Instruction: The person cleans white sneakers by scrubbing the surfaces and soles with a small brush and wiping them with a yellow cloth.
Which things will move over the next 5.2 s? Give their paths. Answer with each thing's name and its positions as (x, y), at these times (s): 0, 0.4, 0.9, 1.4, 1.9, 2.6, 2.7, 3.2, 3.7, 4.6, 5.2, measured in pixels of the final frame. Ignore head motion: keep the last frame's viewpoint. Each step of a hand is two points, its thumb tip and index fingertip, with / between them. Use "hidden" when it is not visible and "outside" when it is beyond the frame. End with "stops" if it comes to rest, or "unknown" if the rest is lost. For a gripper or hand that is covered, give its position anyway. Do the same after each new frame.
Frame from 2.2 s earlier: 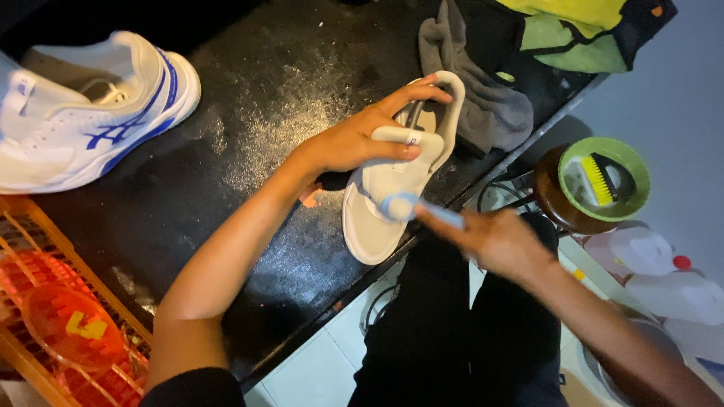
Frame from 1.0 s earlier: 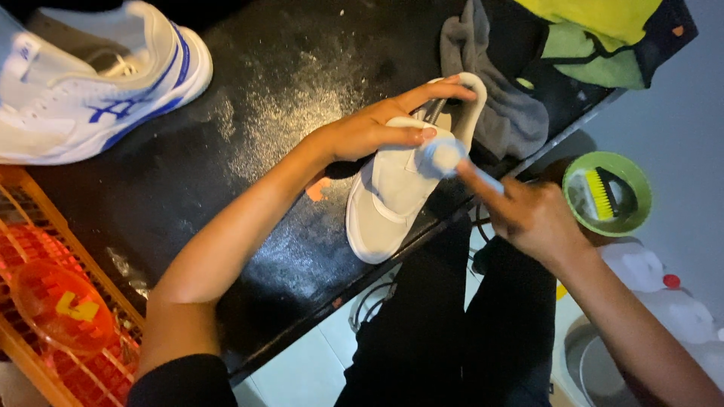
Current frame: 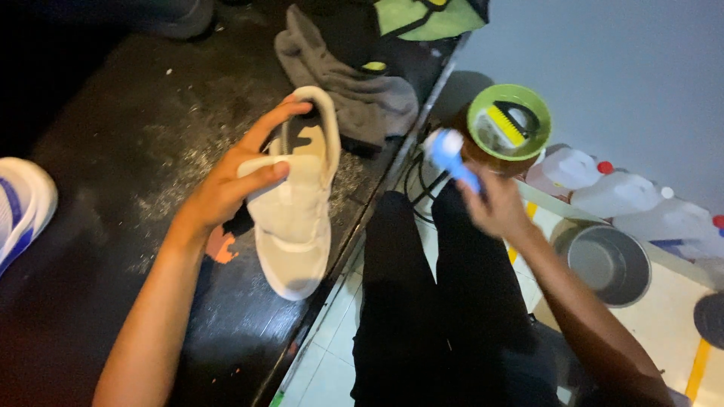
white sneaker with blue stripes: (294, 194) (314, 186) (329, 165) (322, 166) (311, 170) (297, 180) (298, 178) (309, 173) (312, 173) (293, 181) (276, 197)
small blue brush: (455, 164) (506, 136) (505, 143) stops
black scrub brush with yellow bristles: (509, 122) (509, 122) (510, 118) (508, 115) (524, 100) (516, 108) (512, 113) (523, 108) (524, 104) (528, 110) (537, 117)
left hand: (290, 169)/(305, 173) (297, 165)/(320, 167) (306, 156)/(319, 121) (300, 161)/(321, 163) (294, 159)/(300, 183) (290, 160)/(290, 185) (293, 160)/(299, 182) (300, 154)/(308, 176) (300, 157)/(312, 169) (291, 161)/(303, 102) (280, 169)/(287, 105)
right hand: (462, 185)/(462, 168) (520, 152)/(526, 146) (518, 116)/(529, 103) (521, 117)/(530, 107) (532, 96)/(543, 96) (513, 111)/(523, 118) (513, 115)/(520, 115) (527, 108)/(532, 108) (527, 110)/(531, 115) (537, 108)/(534, 116) (543, 112)/(541, 119)

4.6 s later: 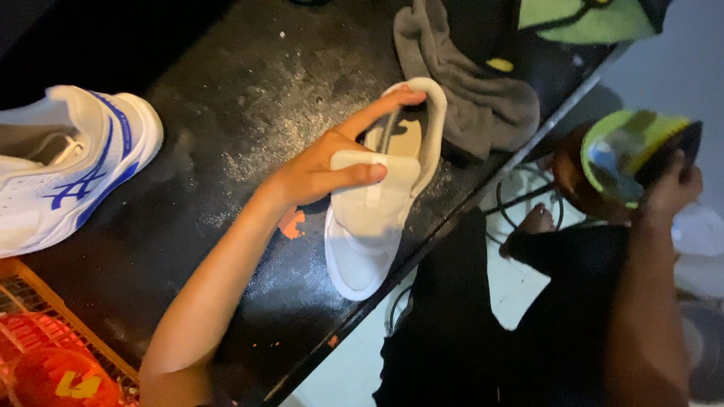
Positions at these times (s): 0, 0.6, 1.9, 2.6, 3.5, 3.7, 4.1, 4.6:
white sneaker with blue stripes: (379, 190) (355, 203) (342, 210) (341, 208) (346, 200) (347, 196) (347, 197) (353, 197)
black scrub brush with yellow bristles: (665, 150) (683, 164) (408, 241) (403, 234) (362, 200) (360, 192) (365, 202) (388, 232)
left hand: (384, 170)/(414, 101) (369, 176)/(396, 104) (384, 191)/(346, 186) (351, 191)/(342, 189) (357, 161)/(328, 168) (354, 160)/(328, 168) (351, 159)/(327, 164) (361, 167)/(352, 174)
right hand: (680, 151)/(671, 159) (693, 160)/(685, 167) (414, 260)/(444, 224) (394, 263)/(424, 212) (362, 217)/(371, 182) (362, 213)/(370, 171) (360, 212)/(370, 169) (383, 246)/(389, 197)

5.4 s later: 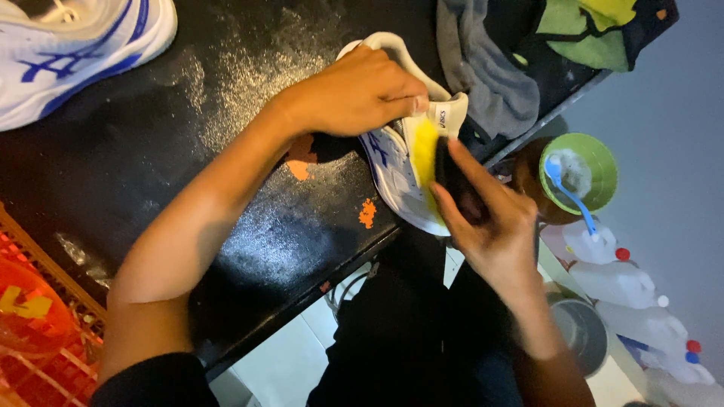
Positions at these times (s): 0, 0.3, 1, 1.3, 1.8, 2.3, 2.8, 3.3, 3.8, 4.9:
white sneaker with blue stripes: (405, 138) (410, 142) (411, 145) (415, 144) (416, 140) (412, 137) (411, 137) (409, 141) (405, 144) (424, 155)
black scrub brush with yellow bristles: (440, 170) (445, 166) (445, 151) (455, 214) (457, 220) (448, 196) (438, 175) (426, 155) (420, 143) (469, 142)
left hand: (424, 107)/(403, 115) (425, 114)/(401, 120) (416, 110)/(392, 114) (425, 114)/(409, 125) (429, 111)/(420, 117) (423, 107)/(414, 120) (422, 106)/(421, 115) (414, 109)/(385, 113) (403, 107)/(381, 103) (425, 146)/(404, 132)
right hand: (434, 195)/(452, 145) (433, 184)/(458, 136) (435, 167)/(463, 118) (447, 235)/(461, 188) (451, 239)/(461, 194) (444, 210)/(457, 165) (431, 200)/(445, 150) (423, 182)/(437, 134) (414, 170)/(430, 115) (461, 154)/(490, 100)

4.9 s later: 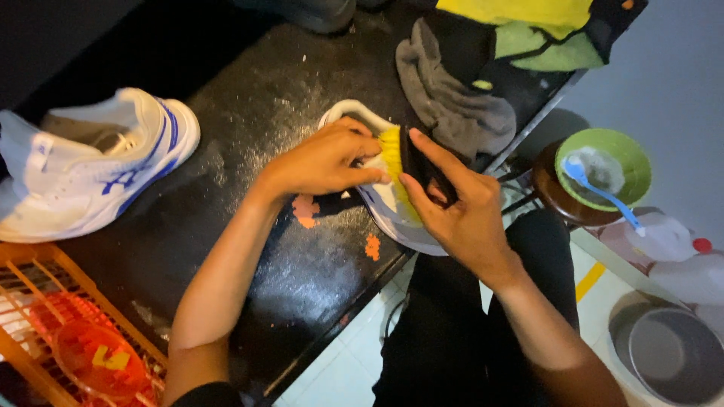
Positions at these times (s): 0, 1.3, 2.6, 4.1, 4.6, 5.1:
white sneaker with blue stripes: (387, 187) (386, 187) (381, 183) (389, 163) stops
black scrub brush with yellow bristles: (406, 170) (439, 215) (435, 207) (424, 133) (437, 164) (443, 181)
left hand: (385, 179)/(366, 172) (346, 102)/(368, 95) (433, 147)/(384, 167) (376, 165)/(389, 172) (388, 150)/(417, 152) (389, 151)/(417, 154)
right hand: (406, 180)/(410, 135) (432, 226)/(444, 178) (437, 216)/(447, 182) (433, 136)/(440, 97) (444, 168)/(441, 132) (455, 181)/(450, 146)

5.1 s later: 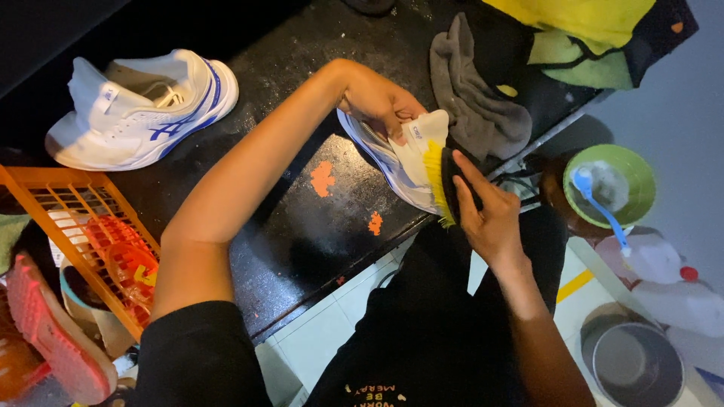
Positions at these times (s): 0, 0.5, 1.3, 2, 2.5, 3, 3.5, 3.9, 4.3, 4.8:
white sneaker with blue stripes: (402, 156) (397, 152) (397, 146) (392, 142) (392, 137) (396, 137) (401, 138) (403, 146) (401, 139) (408, 147)
black scrub brush with yellow bristles: (446, 183) (435, 147) (442, 159) (435, 148) (451, 162) (436, 120) (427, 87) (448, 149) (445, 113) (442, 92)
left hand: (404, 147)/(429, 153) (400, 144)/(417, 149) (400, 141)/(420, 147) (398, 138)/(417, 145) (398, 132)/(418, 140) (401, 129)/(412, 140) (404, 127)/(390, 119) (401, 135)/(415, 144) (400, 130)/(412, 142) (404, 131)/(404, 140)
right hand: (456, 185)/(457, 154) (446, 151)/(448, 120) (450, 166)/(451, 137) (444, 152)/(445, 124) (464, 167)/(463, 142) (454, 120)/(452, 91) (445, 84)/(445, 55) (463, 148)/(465, 123) (464, 105)/(462, 78) (459, 78)/(458, 49)

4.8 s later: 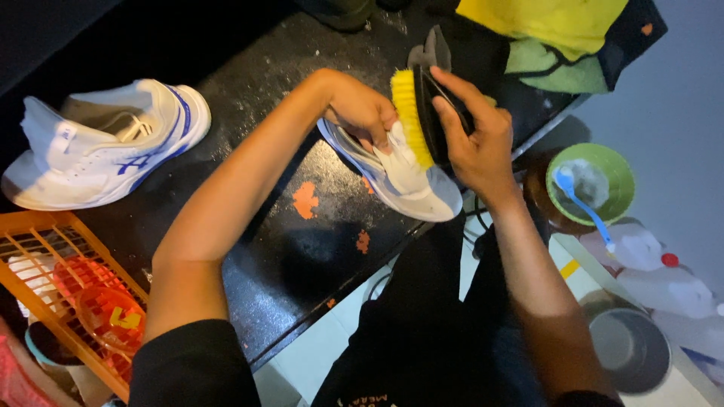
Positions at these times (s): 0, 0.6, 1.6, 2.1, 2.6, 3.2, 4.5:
white sneaker with blue stripes: (390, 167) (380, 165) (368, 165) (371, 170) (368, 168) (375, 169) (390, 158)
black scrub brush with yellow bristles: (422, 116) (432, 175) (414, 170) (427, 185) (399, 149) (403, 154) (406, 146)
left hand: (385, 151)/(386, 160) (414, 127)/(410, 154) (403, 71)/(424, 171) (403, 70)/(434, 172) (397, 61)/(432, 157) (390, 57)/(446, 159) (395, 53)/(451, 146)
right hand: (439, 103)/(435, 73) (437, 185)/(447, 153) (424, 188)/(419, 159) (437, 200)/(432, 171) (410, 167)/(401, 137) (413, 175)/(403, 149) (422, 159)/(419, 131)

